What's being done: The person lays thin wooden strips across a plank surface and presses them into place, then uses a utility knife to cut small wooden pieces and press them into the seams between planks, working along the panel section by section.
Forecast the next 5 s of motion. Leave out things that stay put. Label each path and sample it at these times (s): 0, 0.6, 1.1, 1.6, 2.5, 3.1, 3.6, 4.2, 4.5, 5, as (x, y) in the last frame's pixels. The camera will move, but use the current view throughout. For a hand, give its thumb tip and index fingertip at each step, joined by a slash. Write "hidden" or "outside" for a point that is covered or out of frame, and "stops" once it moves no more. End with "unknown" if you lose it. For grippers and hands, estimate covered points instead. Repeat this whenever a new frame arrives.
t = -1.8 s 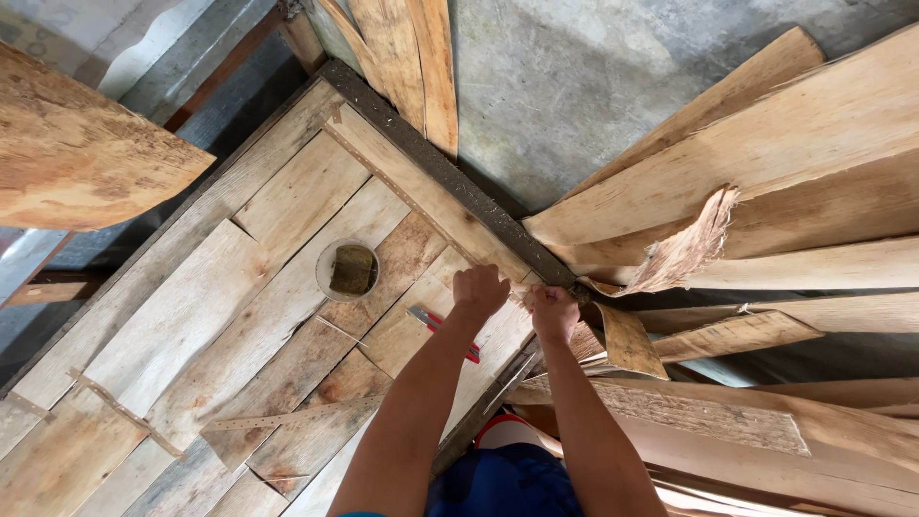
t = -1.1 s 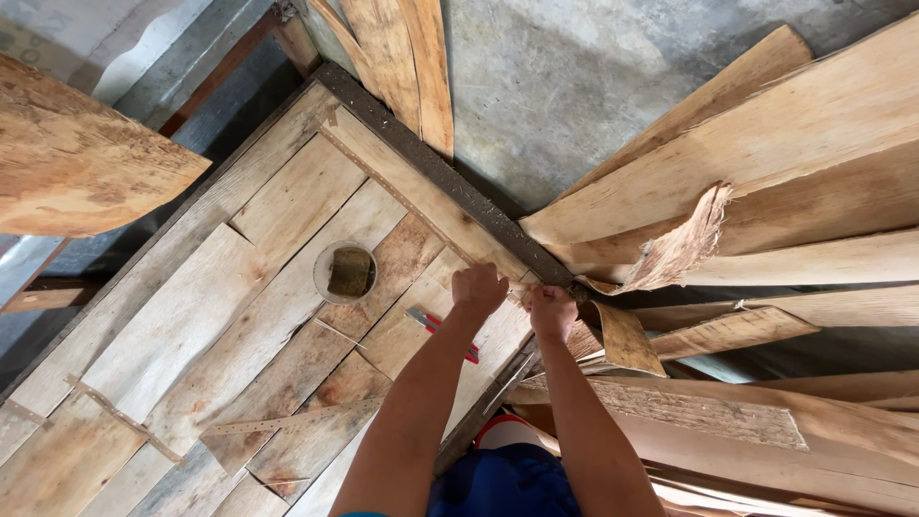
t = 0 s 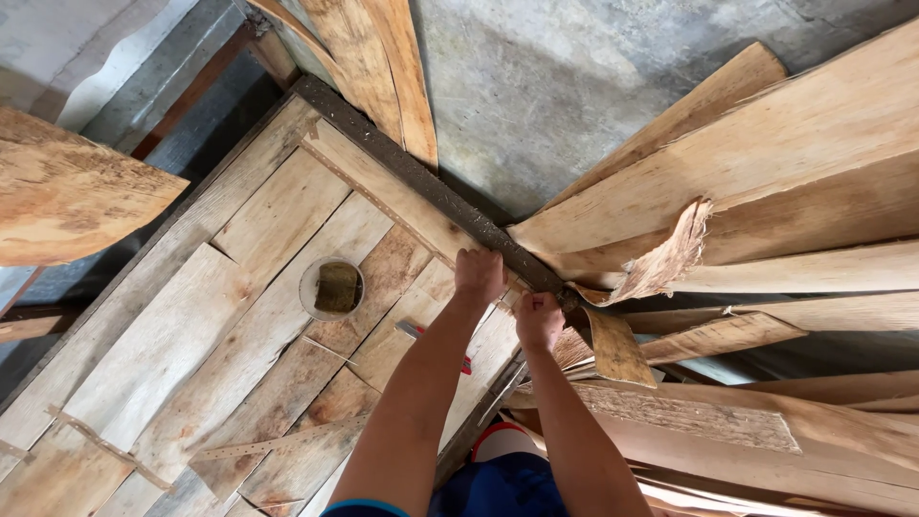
short thin tan strip: (508, 299) (508, 301) (506, 300) (501, 298) hidden hidden (459, 308) (450, 358) (434, 365) (400, 353)
left hand: (501, 273)/(491, 266) (497, 273)/(490, 268) (500, 273)/(488, 266) (501, 273)/(488, 267) (499, 277)/(490, 270) (505, 280)/(497, 276) (453, 312)/(458, 313) (445, 370)/(444, 365) (429, 374)/(428, 369) (388, 343)/(398, 354)
right hand: (526, 290)/(529, 301) (528, 301)/(535, 303) (514, 322)/(531, 290) (505, 316)/(518, 280) (509, 319)/(511, 279) (511, 319)/(513, 277) (513, 330)/(516, 284) (462, 349)/(454, 342) (446, 359)/(444, 357) (408, 363)/(404, 359)

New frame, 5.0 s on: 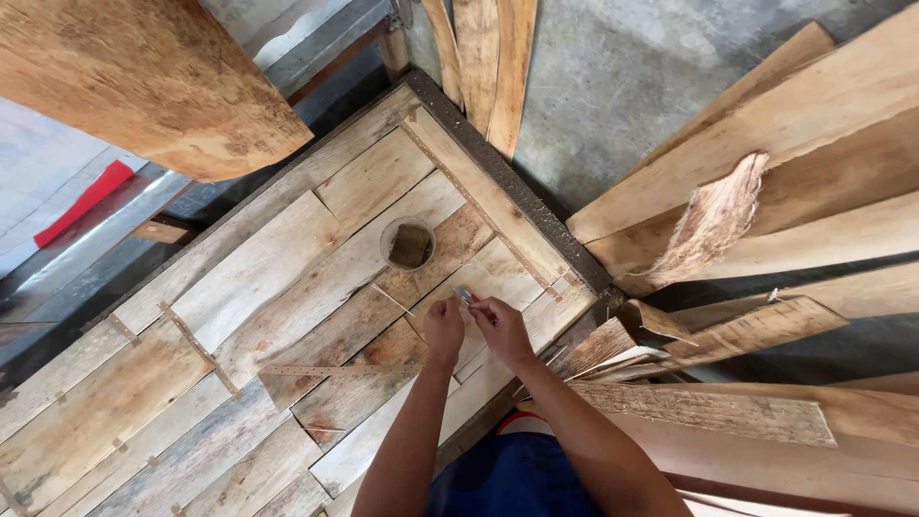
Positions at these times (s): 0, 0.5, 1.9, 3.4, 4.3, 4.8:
short thin tan strip: (465, 304) (479, 301) (555, 284) (555, 285) (561, 281) (558, 278)
left hand: (454, 295)/(458, 309) (475, 305)/(470, 304) (551, 269)/(548, 266) (555, 270)/(549, 270) (551, 302)/(570, 282) (548, 308)/(567, 278)
right hand: (474, 312)/(470, 308) (494, 299)/(490, 298) (567, 305)/(572, 278) (572, 321)/(571, 285) stops

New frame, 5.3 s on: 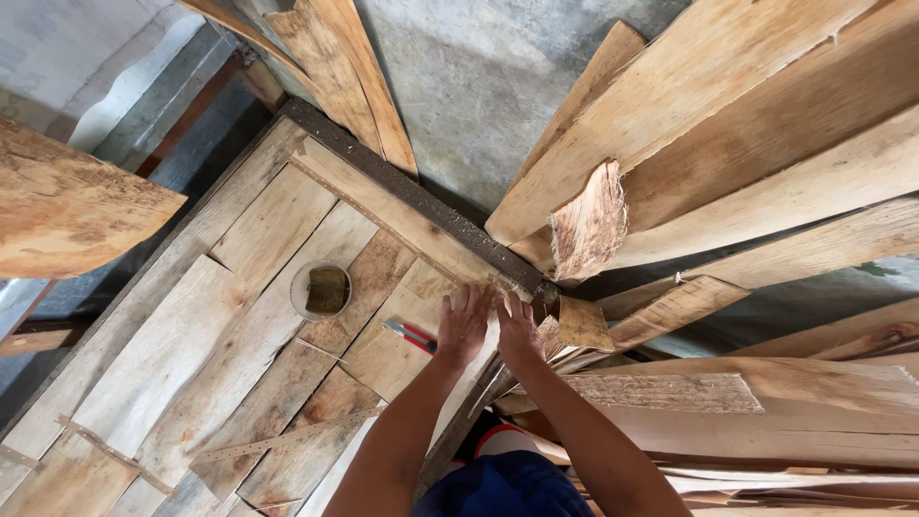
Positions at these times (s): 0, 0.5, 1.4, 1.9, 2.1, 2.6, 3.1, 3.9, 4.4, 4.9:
short thin tan strip: (494, 286) (494, 286) (494, 286) (494, 286) (494, 286) (494, 286) (481, 275) (503, 282) (469, 302) (435, 314)
left hand: (481, 318)/(489, 283) (467, 309)/(484, 280) (465, 315)/(481, 280) (465, 316)/(476, 278) (466, 314)/(473, 277) (466, 312)/(472, 277) (465, 312)/(469, 280) (463, 313)/(468, 282) (470, 321)/(453, 299) (429, 327)/(419, 315)
right hand: (514, 337)/(498, 296) (509, 330)/(500, 293) (502, 337)/(500, 297) (505, 325)/(501, 284) (499, 324)/(492, 286) (489, 306)/(495, 285) (476, 277)/(473, 270) (515, 279)/(513, 279) (479, 281)/(480, 278) (442, 293)/(443, 291)

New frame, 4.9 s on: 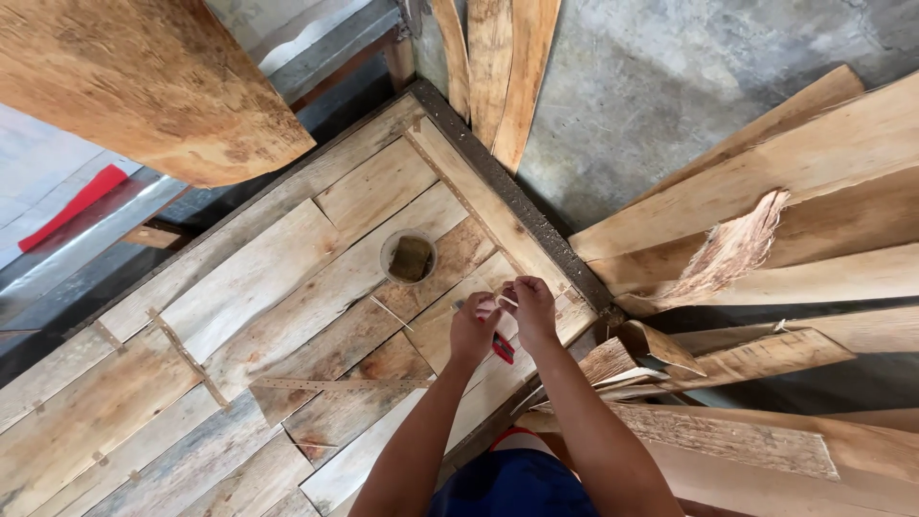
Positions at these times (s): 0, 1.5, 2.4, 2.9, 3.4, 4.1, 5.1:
short thin tan strip: (501, 300) (421, 268) (400, 252) (401, 258) stops
left hand: (500, 309)/(491, 296) (413, 271)/(415, 277) (397, 260)/(392, 265) (398, 259)/(390, 263) (395, 261)/(391, 263) (395, 268)/(386, 267) (391, 272)/(385, 273)
right hand: (517, 281)/(517, 280) (431, 262)/(431, 262) (403, 250)/(426, 234) (403, 260)/(425, 238) (403, 261)/(427, 239) (410, 249)/(426, 240) (414, 247)/(428, 234)

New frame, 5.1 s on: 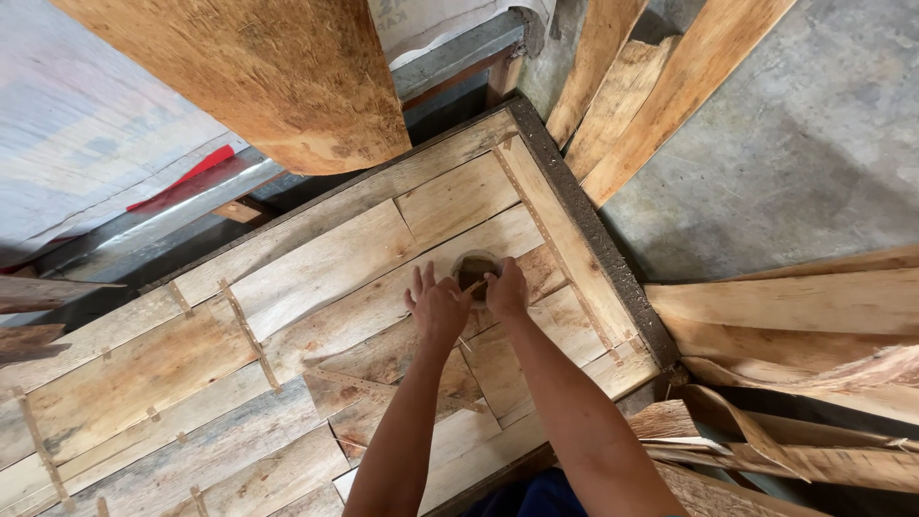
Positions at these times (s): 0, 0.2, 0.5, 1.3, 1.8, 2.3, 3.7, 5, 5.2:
short thin tan strip: (472, 287) (473, 281) (494, 323) (581, 376) (628, 357) (624, 352) (629, 355) (624, 362) (624, 362)
left hand: (464, 297)/(458, 296) (463, 295)/(457, 298) (498, 318)/(490, 319) (563, 358)/(556, 345) (596, 371)/(618, 343) (595, 369)/(625, 339) (604, 371)/(625, 345) (604, 369)/(622, 337) (604, 368)/(622, 336)
right hand: (487, 272)/(503, 261) (495, 261)/(506, 259) (539, 295)/(533, 287) (579, 372)/(577, 371) (637, 361)/(636, 359) (632, 354)/(631, 357) (628, 391)/(635, 353) (626, 394)/(648, 366) (629, 389)/(652, 364)

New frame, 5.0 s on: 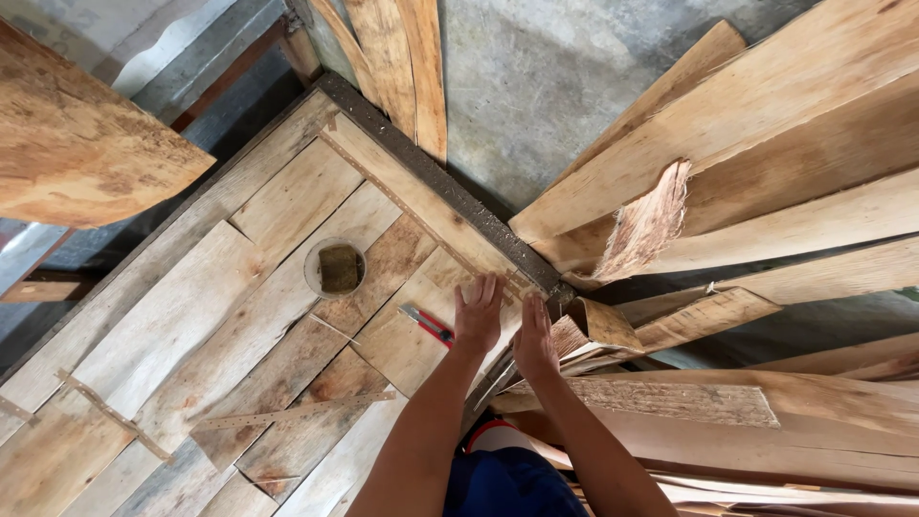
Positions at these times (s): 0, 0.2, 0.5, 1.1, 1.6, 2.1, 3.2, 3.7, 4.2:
red utility knife: (434, 329) (434, 329) (434, 329) (434, 329) (434, 329) (434, 329) (417, 343) (412, 351) (381, 373)
left hand: (492, 312)/(498, 276) (492, 311)/(498, 276) (496, 311)/(498, 277) (492, 318)/(498, 277) (484, 316)/(497, 285) (408, 334)/(408, 315) (351, 364)/(336, 351) (334, 380)/(313, 367) (321, 431)/(316, 406)
right hand: (520, 326)/(531, 293) (519, 321)/(529, 291) (512, 319)/(514, 278) (505, 315)/(507, 273) (506, 310)/(509, 270) (504, 312)/(507, 268) (412, 350)/(405, 317) (409, 357)/(403, 335) (375, 383)/(372, 357)

